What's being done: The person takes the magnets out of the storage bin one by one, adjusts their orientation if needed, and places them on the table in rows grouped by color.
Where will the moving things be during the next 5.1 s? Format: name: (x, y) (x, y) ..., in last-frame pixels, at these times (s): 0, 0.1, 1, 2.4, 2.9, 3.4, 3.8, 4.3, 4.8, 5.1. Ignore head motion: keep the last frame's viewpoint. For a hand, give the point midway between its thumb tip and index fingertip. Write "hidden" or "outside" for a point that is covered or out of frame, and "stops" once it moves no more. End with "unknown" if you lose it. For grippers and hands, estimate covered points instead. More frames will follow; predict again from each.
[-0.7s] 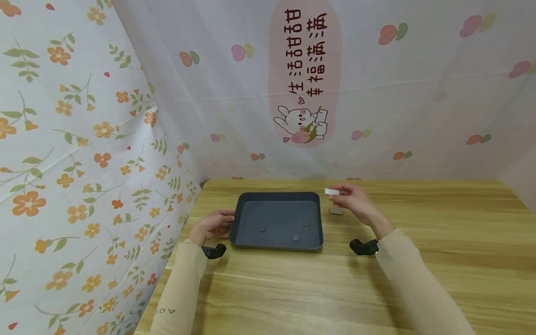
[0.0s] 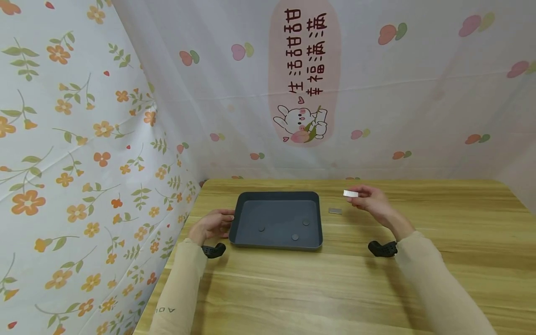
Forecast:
silver rectangular magnet: (351, 194) (354, 194) (369, 203) (364, 212) stops
right hand: (352, 196) (355, 196) (370, 206) (366, 214) (368, 215) stops

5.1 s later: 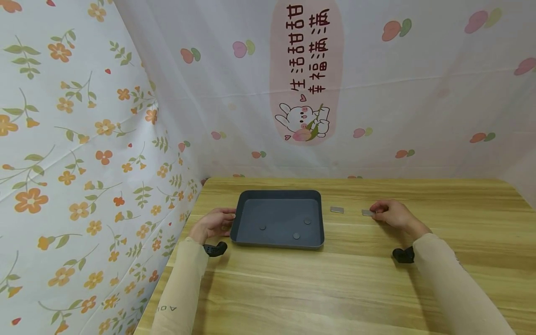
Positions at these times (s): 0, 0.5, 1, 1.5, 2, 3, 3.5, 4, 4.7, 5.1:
right hand: (375, 214) (376, 214) (375, 214) (370, 201) (344, 193) (317, 212) (314, 216) (312, 220) stops

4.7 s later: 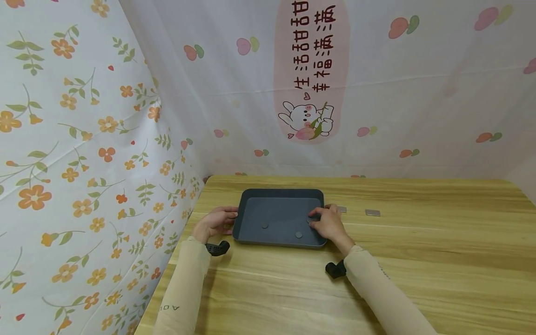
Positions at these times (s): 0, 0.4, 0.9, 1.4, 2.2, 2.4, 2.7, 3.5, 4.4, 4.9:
dark gray round magnet: (310, 221) (310, 221) (310, 221) (310, 221) (311, 221) (311, 220) (311, 221) (311, 221) (315, 216) (322, 209)
right hand: (313, 221) (314, 221) (314, 221) (315, 222) (316, 224) (315, 224) (315, 224) (315, 225) (317, 219) (325, 211)

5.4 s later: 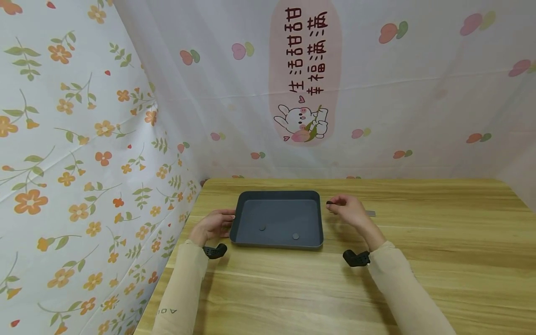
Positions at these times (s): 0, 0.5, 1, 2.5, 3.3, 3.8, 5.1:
dark gray round magnet: (329, 203) (332, 204) (332, 207) (329, 218) stops
right hand: (331, 207) (335, 209) (333, 210) (331, 219) stops

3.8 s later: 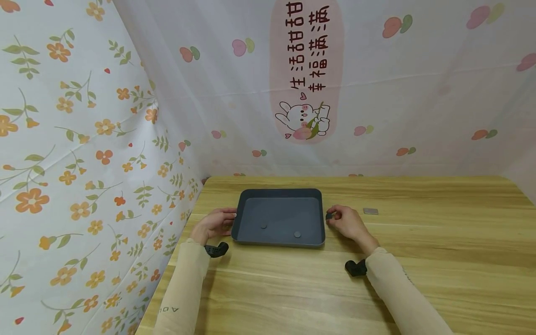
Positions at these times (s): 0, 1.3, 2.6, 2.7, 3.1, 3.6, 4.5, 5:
right hand: (331, 218) (332, 220) (332, 220) (332, 220) (333, 219) (333, 210) (311, 211) (301, 219)

